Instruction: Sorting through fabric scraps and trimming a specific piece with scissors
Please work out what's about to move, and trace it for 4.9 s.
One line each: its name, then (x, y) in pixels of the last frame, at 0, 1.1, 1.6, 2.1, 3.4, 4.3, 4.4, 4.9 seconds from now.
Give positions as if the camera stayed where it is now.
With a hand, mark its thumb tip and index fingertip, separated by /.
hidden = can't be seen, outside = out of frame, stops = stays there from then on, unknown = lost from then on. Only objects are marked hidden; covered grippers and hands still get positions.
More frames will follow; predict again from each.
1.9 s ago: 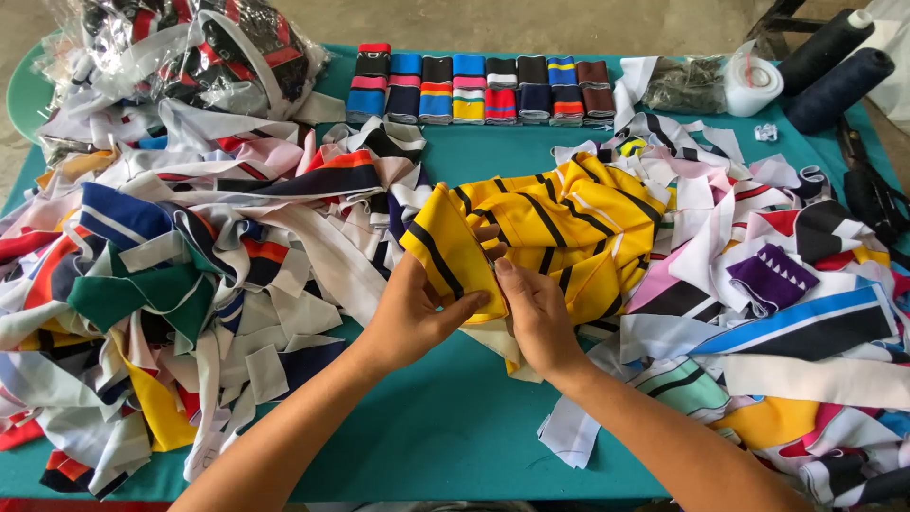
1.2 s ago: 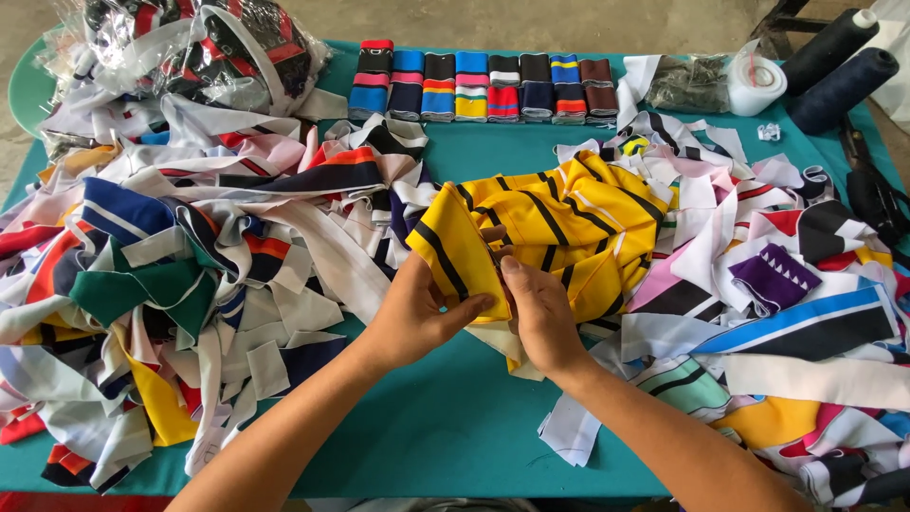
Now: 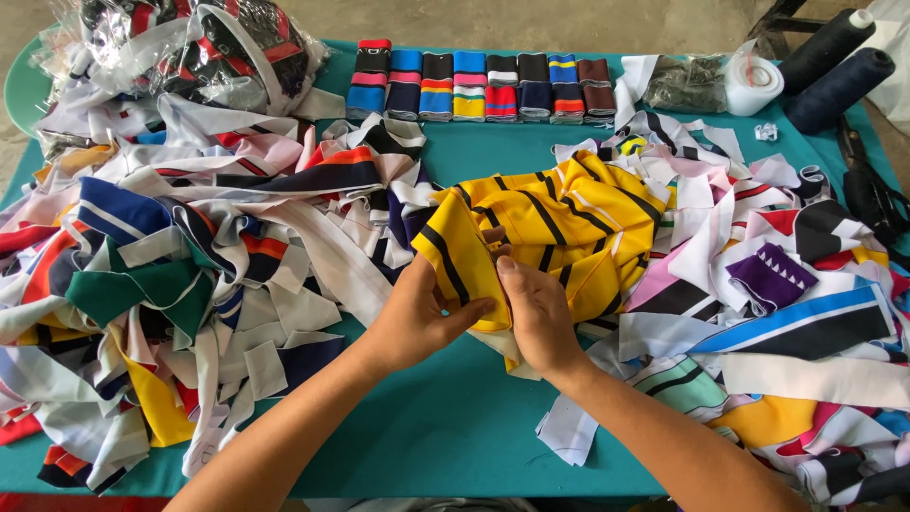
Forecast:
yellow fabric strip with black stripe: (461, 256) (466, 263) (467, 264) (469, 265) (468, 267) (473, 270) (474, 269) (462, 261)
left hand: (495, 305)/(483, 243) (495, 317)/(486, 258) (492, 318)/(486, 265) (491, 317)/(488, 267) (493, 317)/(485, 267) (493, 328)/(489, 279) (492, 326)/(489, 279) (488, 308)/(478, 262)
right hand: (508, 270)/(487, 295) (503, 265)/(480, 287) (501, 261)/(473, 285) (505, 258)/(497, 302) (505, 253)/(502, 305) (505, 258)/(496, 308) (503, 254)/(492, 308) (523, 252)/(504, 296)

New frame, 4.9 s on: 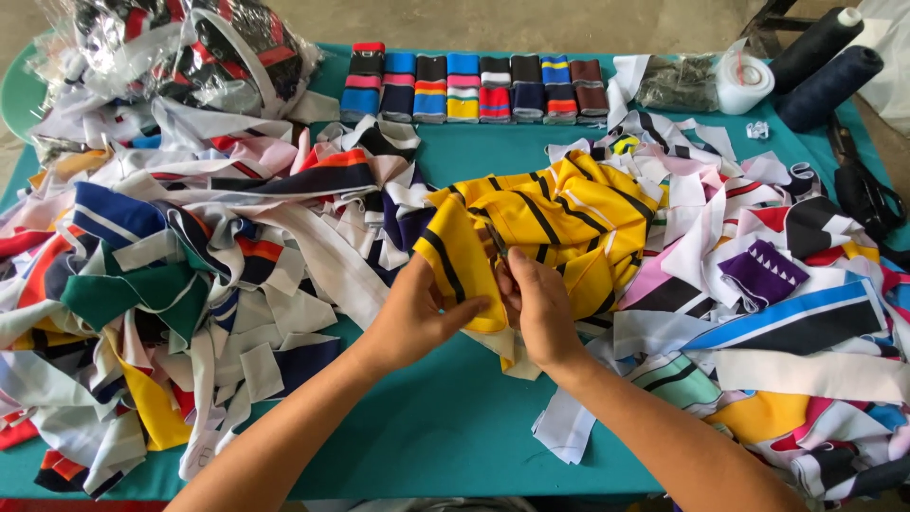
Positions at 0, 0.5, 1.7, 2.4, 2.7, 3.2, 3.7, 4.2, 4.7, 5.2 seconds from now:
yellow fabric strip with black stripe: (458, 259) (471, 263) (484, 242) (487, 242) (487, 245) (480, 235) (453, 208) (471, 196) stops
small thread snips with green handle: (500, 247) (545, 237) (527, 193) (551, 191) (527, 207) (550, 201) (506, 224) (510, 221) stops
left hand: (484, 305)/(473, 259) (500, 314)/(497, 269) (453, 182)/(474, 196) (445, 177)/(514, 221) (478, 189)/(501, 220) (488, 193)/(498, 196) (484, 187)/(473, 154) (509, 209)/(497, 170) (513, 212)/(502, 167) (516, 212)/(505, 162)
right hand: (518, 249)/(500, 293) (512, 229)/(508, 227) (498, 190)/(513, 221) (513, 204)/(512, 213) (497, 218)/(507, 236) (521, 194)/(517, 209) (518, 214)/(496, 246) (514, 212)/(489, 251) (518, 208)/(494, 250) (527, 207)/(503, 254)

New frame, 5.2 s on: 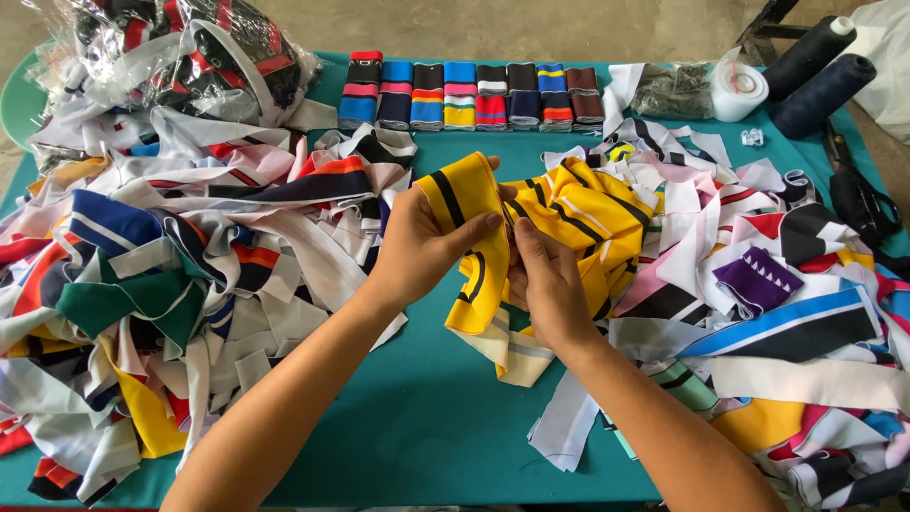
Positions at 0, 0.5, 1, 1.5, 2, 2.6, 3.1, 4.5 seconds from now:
yellow fabric strip with black stripe: (472, 205) (477, 213) (476, 211) (480, 216) (483, 218) stops
left hand: (511, 222)/(501, 172) (522, 235)/(508, 183) (525, 232)/(507, 180) (529, 238)/(514, 183) (530, 240)/(514, 186) (525, 241)/(508, 190) (534, 254)/(518, 197) (519, 257)/(508, 195)
right hand: (523, 216)/(500, 263) (527, 215)/(505, 266) (532, 213)/(513, 269) (534, 215)/(515, 272) (534, 214)/(512, 270) (535, 215)/(511, 268) (537, 214)/(512, 265) (548, 220)/(510, 258)

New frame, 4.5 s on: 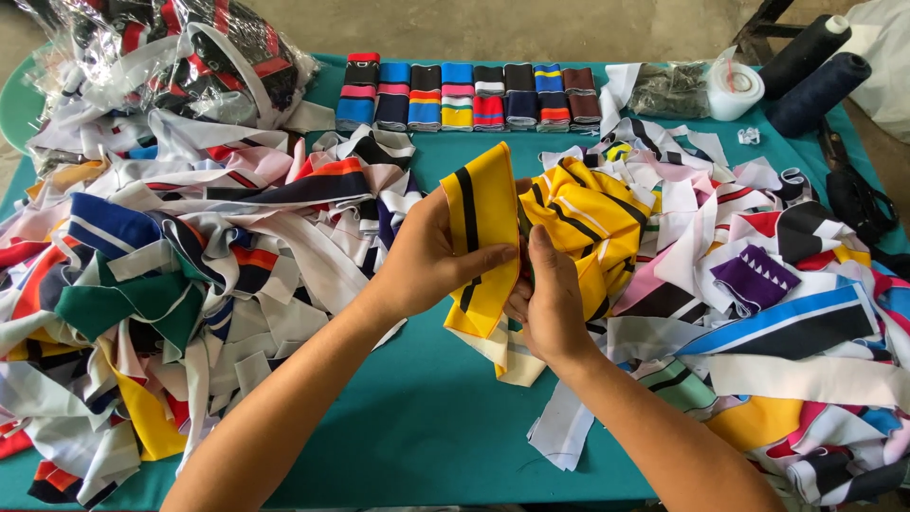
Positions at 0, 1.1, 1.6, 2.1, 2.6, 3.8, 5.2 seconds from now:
yellow fabric strip with black stripe: (485, 222) (493, 228) (495, 231) (497, 235) (500, 237) (506, 239) (509, 244)
small thread snips with green handle: (526, 232) (531, 234) (532, 231) (534, 232) (537, 230) (543, 228) (547, 230)
left hand: (516, 258)/(504, 195) (520, 267)/(511, 207) (526, 272)/(516, 210) (524, 278)/(518, 215) (520, 281)/(517, 220) (529, 290)/(525, 229) (525, 297)/(525, 235)
right hand: (545, 220)/(507, 258) (547, 215)/(518, 249) (544, 223)/(519, 255) (548, 215)/(519, 247) (552, 212)/(525, 250) (557, 213)/(518, 240) (566, 205)/(522, 235)

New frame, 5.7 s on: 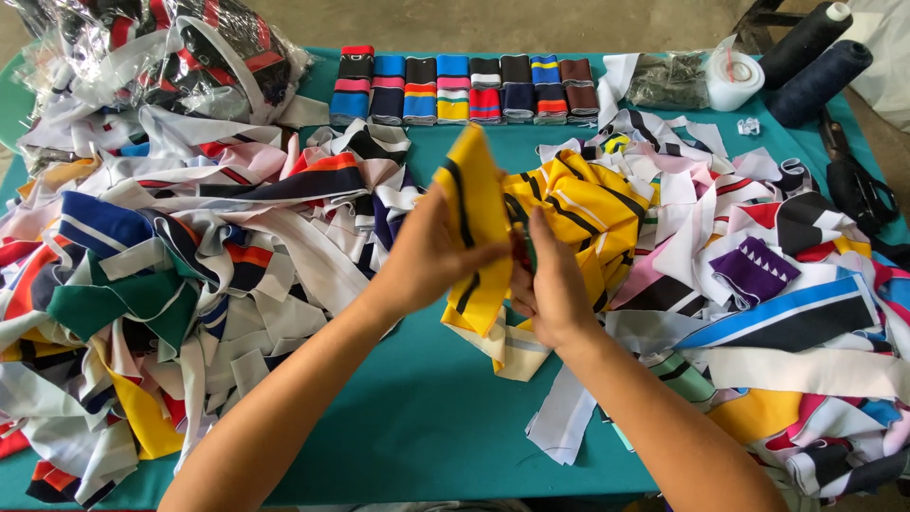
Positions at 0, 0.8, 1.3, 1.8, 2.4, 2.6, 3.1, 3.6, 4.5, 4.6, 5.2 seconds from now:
yellow fabric strip with black stripe: (478, 220) (507, 268) (506, 278) (459, 297) (453, 293) (455, 304) (444, 292) (435, 276) (436, 272) (441, 275) (445, 279)
small thread snips with green handle: (520, 242) (549, 197) (555, 198) (535, 222) (514, 240) (492, 242) (520, 230) (478, 234) (462, 252) stops
left hand: (518, 258)/(490, 195) (511, 297)/(483, 191) (501, 276)/(487, 264) (446, 229)/(461, 241) (405, 221)/(488, 245) (470, 264)/(505, 251) (459, 237)/(451, 268) (429, 207)/(446, 223) (431, 220)/(437, 225) (439, 225)/(442, 222) (432, 221)/(435, 218)
right hand: (538, 204)/(522, 263) (508, 214)/(513, 210) (525, 202)/(523, 208) (507, 216)/(497, 214) (472, 246)/(483, 214) (470, 262)/(468, 223) (489, 231)/(488, 225) (495, 222)/(495, 281) (483, 251)/(461, 266) (474, 245)/(469, 296) (477, 243)/(470, 294)

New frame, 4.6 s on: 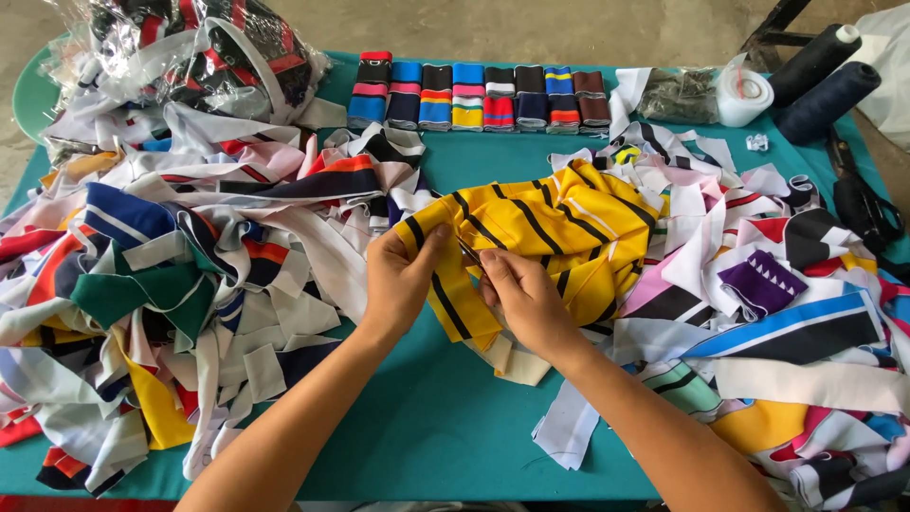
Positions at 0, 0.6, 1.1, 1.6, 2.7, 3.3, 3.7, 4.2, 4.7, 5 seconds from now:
yellow fabric strip with black stripe: (451, 276) (455, 280) (453, 279) (477, 258) (451, 275) (453, 277) (453, 277) (456, 280) stops
small thread snips with green handle: (472, 255) (474, 256) (504, 253) (521, 238) (475, 255) (478, 257) stops
left hand: (451, 227)/(454, 224) (444, 223)/(446, 221) (447, 218)/(449, 222) (494, 258)/(495, 250) (460, 226)/(455, 233) (460, 231)/(457, 256) (453, 226)/(456, 257) (453, 235)/(458, 255) (459, 241)/(466, 238) (466, 243)/(469, 248)
right hand: (485, 248)/(477, 298) (487, 246)/(479, 296) (501, 240)/(499, 277) (486, 244)/(493, 257) (489, 248)/(475, 291) (493, 250)/(467, 273) (484, 260)/(461, 283) (486, 253)/(463, 285) (486, 256)/(469, 293) (487, 258)/(473, 295)

